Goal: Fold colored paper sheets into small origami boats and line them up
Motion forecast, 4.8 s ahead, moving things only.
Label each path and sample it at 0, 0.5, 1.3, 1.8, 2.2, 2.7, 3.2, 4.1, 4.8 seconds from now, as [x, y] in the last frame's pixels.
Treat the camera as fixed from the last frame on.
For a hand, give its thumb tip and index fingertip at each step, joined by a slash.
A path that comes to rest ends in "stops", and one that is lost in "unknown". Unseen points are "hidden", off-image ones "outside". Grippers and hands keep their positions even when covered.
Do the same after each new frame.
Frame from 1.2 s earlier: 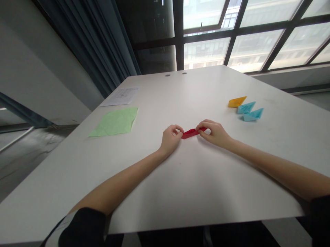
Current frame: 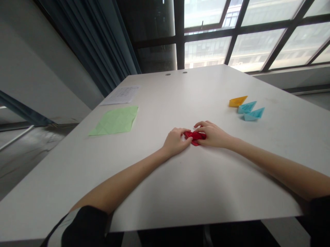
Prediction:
red paper boat: [195, 137] [195, 139] [198, 139] [195, 137] [197, 139] [197, 139] [201, 134] [234, 109] [234, 109]
left hand: [191, 138]/[192, 132] [191, 138]/[191, 133] [192, 151]/[189, 130] [190, 151]/[187, 132] [193, 144]/[190, 134] [194, 148]/[188, 133] [195, 148]/[189, 127] unknown
right hand: [196, 141]/[193, 137] [198, 134]/[196, 135] [199, 136]/[197, 133] [196, 141]/[191, 130] [198, 145]/[191, 132] [199, 139]/[195, 133] [202, 131]/[201, 131] [235, 105]/[239, 107] [228, 102]/[229, 103]

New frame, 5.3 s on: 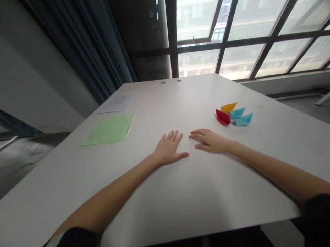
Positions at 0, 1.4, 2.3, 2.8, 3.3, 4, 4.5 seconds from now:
red paper boat: [223, 118] [221, 120] [221, 108] [221, 103] stops
right hand: [197, 148]/[189, 138] [222, 118]/[222, 118] unknown

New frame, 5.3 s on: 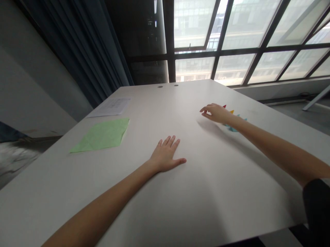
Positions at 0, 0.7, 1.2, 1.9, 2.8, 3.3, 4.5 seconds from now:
green paper sheet: [103, 135] [103, 135] [95, 136] [184, 151] [185, 146] [186, 148] [189, 155]
left hand: [186, 161]/[180, 140] [182, 159]/[179, 143] [121, 134]/[120, 135] [190, 170]/[193, 154] [168, 147]/[158, 135] [163, 148]/[164, 139] [160, 149]/[166, 150]
right hand: [203, 114]/[201, 113] [197, 149]/[192, 138] [197, 149]/[192, 139] [201, 148]/[193, 140] [203, 142]/[203, 131] [204, 144]/[203, 130] [209, 139]/[201, 142]

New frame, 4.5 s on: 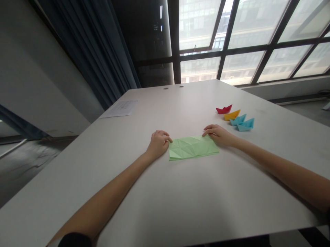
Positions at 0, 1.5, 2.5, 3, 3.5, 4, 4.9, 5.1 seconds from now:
green paper sheet: [192, 148] [188, 144] [183, 139] [189, 141] [192, 146] [188, 137] [188, 145] [186, 144]
right hand: [210, 133]/[203, 136] [202, 157]/[190, 137] [196, 142]/[199, 143] [201, 126]/[203, 126] [200, 136]/[199, 132] [202, 131]/[200, 129] [201, 136]/[197, 136] [193, 148]/[187, 137]

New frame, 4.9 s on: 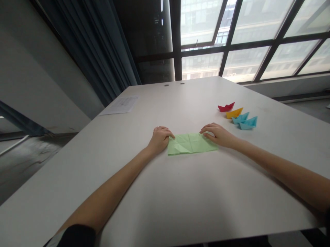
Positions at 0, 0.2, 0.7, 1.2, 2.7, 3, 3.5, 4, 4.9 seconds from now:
left hand: [167, 137]/[176, 139] [183, 141]/[184, 134] [183, 152]/[178, 134] [183, 152]/[177, 134] [164, 128]/[174, 134] [168, 133]/[175, 138] [170, 140]/[170, 139] [163, 139]/[166, 138] [183, 141]/[183, 135]
right hand: [204, 135]/[200, 135] [196, 146]/[190, 135] [199, 153]/[191, 136] [201, 155]/[193, 142] [203, 139]/[200, 142] [207, 123]/[207, 127] [208, 140]/[205, 130] [214, 134]/[212, 133] [201, 139]/[196, 137]

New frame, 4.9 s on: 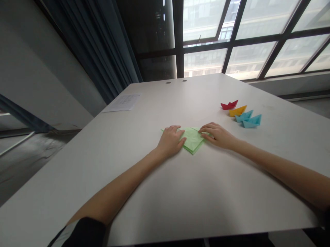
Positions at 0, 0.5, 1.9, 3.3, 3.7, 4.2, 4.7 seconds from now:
left hand: [185, 138]/[185, 132] [193, 149]/[187, 134] [184, 144]/[169, 129] [177, 145]/[168, 127] [177, 144]/[171, 128] [173, 139]/[170, 129] [169, 135]/[171, 128]
right hand: [203, 136]/[198, 134] [196, 150]/[191, 136] [205, 145]/[201, 126] [209, 124]/[208, 119] [208, 134]/[201, 131] [205, 138]/[202, 136] [209, 132]/[206, 120]

